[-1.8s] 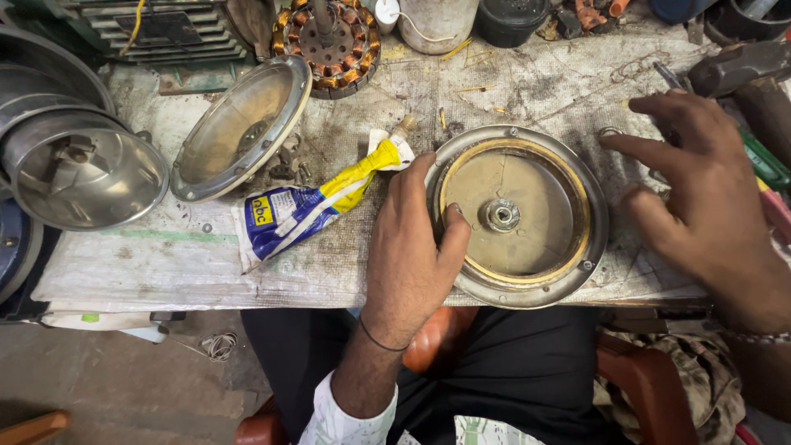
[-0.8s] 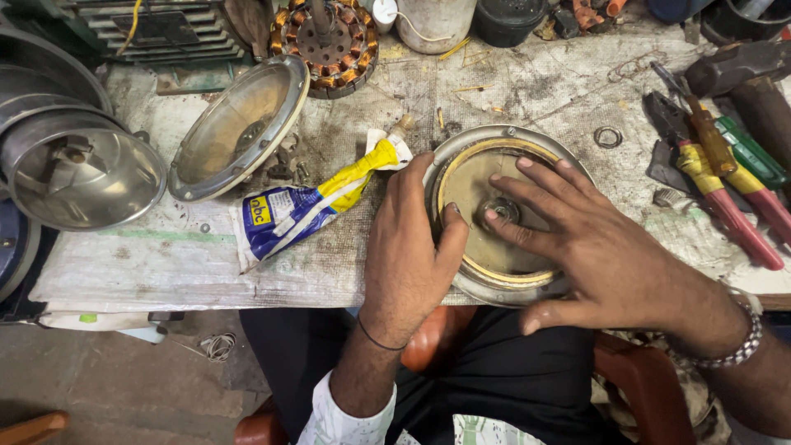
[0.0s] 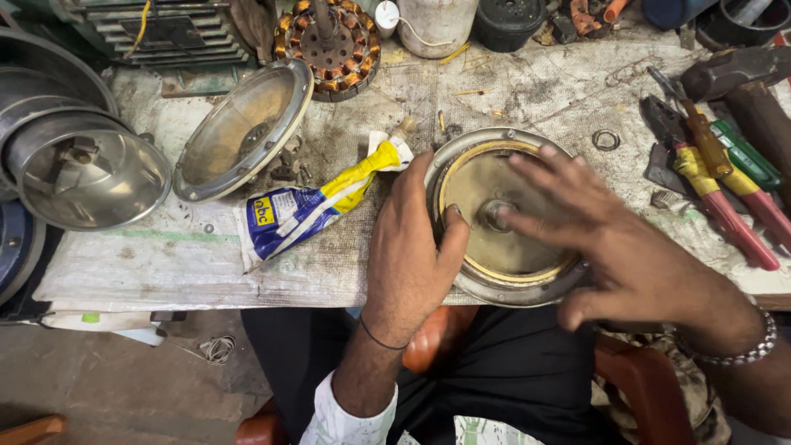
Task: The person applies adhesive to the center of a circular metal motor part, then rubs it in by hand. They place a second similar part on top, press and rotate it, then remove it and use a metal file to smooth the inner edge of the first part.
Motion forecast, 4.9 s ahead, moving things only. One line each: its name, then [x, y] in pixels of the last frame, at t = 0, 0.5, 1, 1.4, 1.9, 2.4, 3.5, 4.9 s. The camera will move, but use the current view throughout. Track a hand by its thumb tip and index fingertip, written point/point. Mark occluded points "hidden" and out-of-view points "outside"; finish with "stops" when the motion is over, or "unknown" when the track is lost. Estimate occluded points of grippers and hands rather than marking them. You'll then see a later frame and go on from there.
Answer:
left hand: [455, 212]/[422, 151] [456, 221]/[421, 149] [454, 197]/[408, 164] [455, 202]/[418, 159] [452, 210]/[423, 172] stops
right hand: [560, 328]/[506, 213] [575, 356]/[524, 238] [578, 294]/[582, 166] [541, 313]/[524, 199] [526, 355]/[513, 219] [530, 339]/[501, 208] [519, 345]/[506, 201] [540, 347]/[507, 208]

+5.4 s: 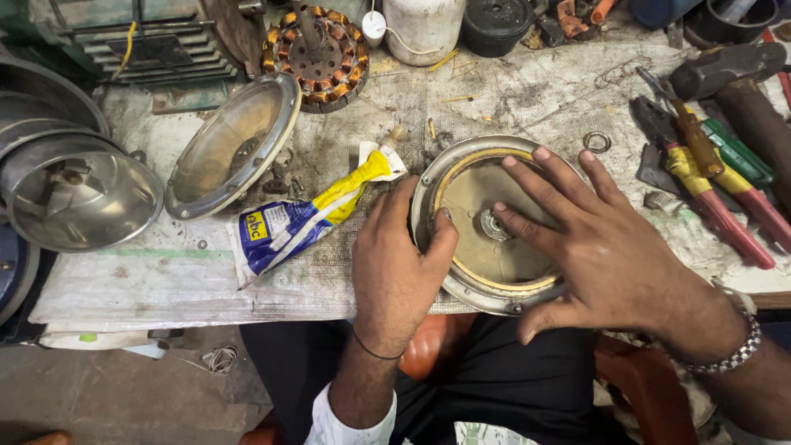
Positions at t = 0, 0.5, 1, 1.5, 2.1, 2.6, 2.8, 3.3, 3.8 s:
right hand: [532, 344]/[513, 209] [541, 351]/[505, 225] [526, 334]/[501, 226] [540, 339]/[501, 226] [539, 337]/[507, 231] [539, 345]/[500, 223] [567, 360]/[503, 242] [580, 347]/[515, 236] [556, 358]/[501, 237]

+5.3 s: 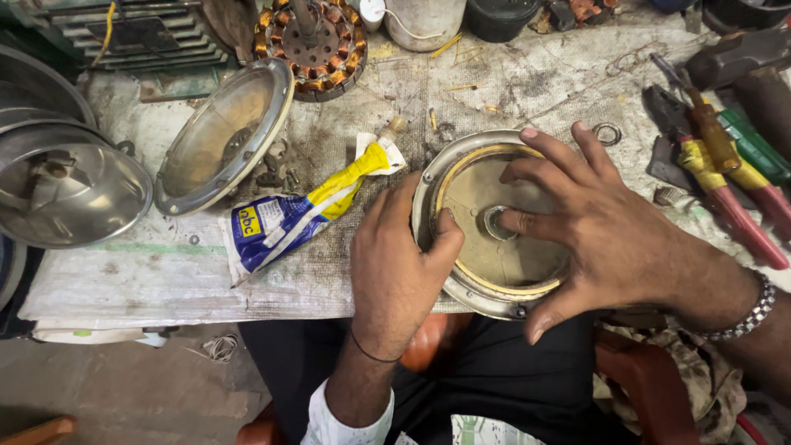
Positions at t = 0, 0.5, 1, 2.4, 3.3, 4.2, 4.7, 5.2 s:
left hand: [447, 216]/[420, 173] [447, 218]/[420, 173] [447, 219]/[420, 174] [451, 213]/[424, 171] [507, 333]/[496, 275] [539, 309]/[510, 265] stops
right hand: [541, 344]/[509, 221] [536, 346]/[508, 224] [535, 342]/[507, 227] [567, 344]/[550, 221] [533, 374]/[585, 265] [545, 339]/[595, 251] [573, 307]/[645, 241] [587, 319]/[613, 250]

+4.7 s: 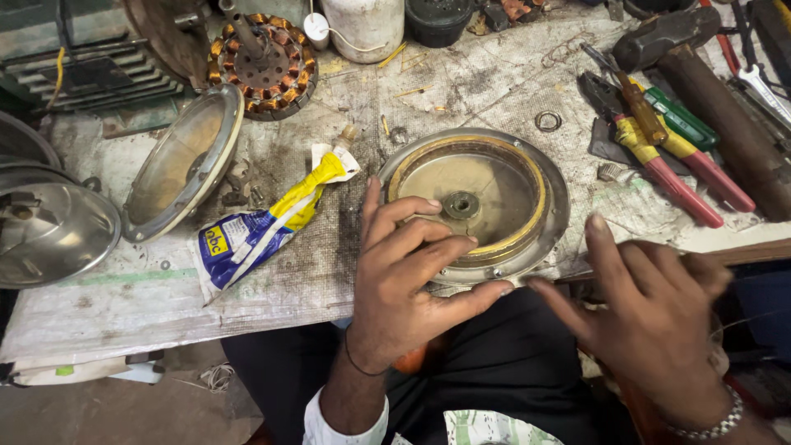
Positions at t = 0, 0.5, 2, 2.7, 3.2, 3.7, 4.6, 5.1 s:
left hand: [502, 289]/[471, 252] [505, 292]/[473, 254] [488, 297]/[459, 256] [493, 294]/[463, 254] [490, 309]/[465, 268] [485, 313]/[463, 273] [492, 316]/[469, 272] [458, 258]/[408, 178]
right hand: [548, 292]/[603, 220] [559, 301]/[571, 232] [719, 290]/[553, 266] [594, 367]/[564, 250] [543, 304]/[546, 235] [551, 339]/[532, 272] [584, 392]/[570, 252] [521, 341]/[523, 187]

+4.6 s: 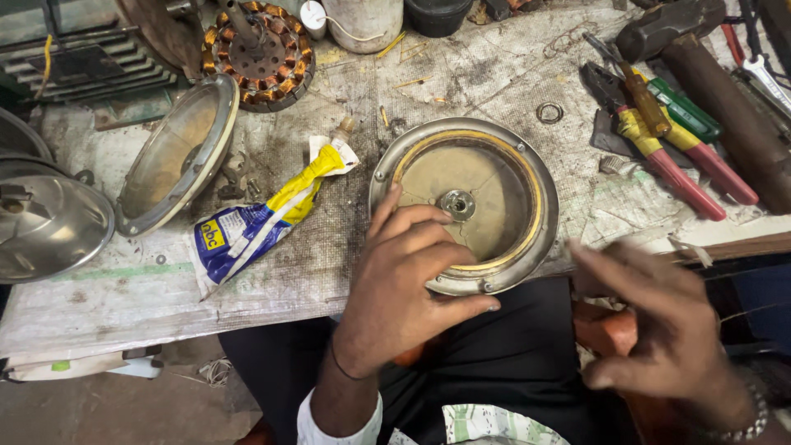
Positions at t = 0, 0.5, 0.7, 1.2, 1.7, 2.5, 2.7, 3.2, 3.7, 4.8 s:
left hand: [492, 310]/[469, 266] [458, 251]/[408, 170] [422, 222]/[374, 159] [430, 225]/[381, 172] [442, 241]/[387, 183] stops
right hand: [584, 386]/[572, 245] [521, 334]/[524, 180] [536, 309]/[555, 163] [544, 327]/[517, 199] [513, 333]/[500, 203] [506, 322]/[497, 193] [500, 324]/[499, 191] [494, 311]/[497, 182] [485, 319]/[486, 181] [484, 324]/[473, 189]

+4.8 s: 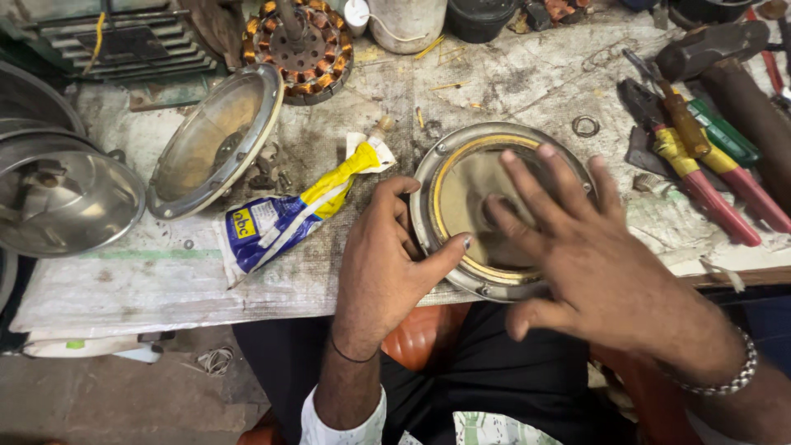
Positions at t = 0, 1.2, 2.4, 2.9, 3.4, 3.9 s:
right hand: [503, 332]/[499, 196] [523, 324]/[509, 218] [545, 330]/[511, 221] [548, 326]/[521, 224] [565, 321]/[526, 212] [527, 347]/[516, 223]

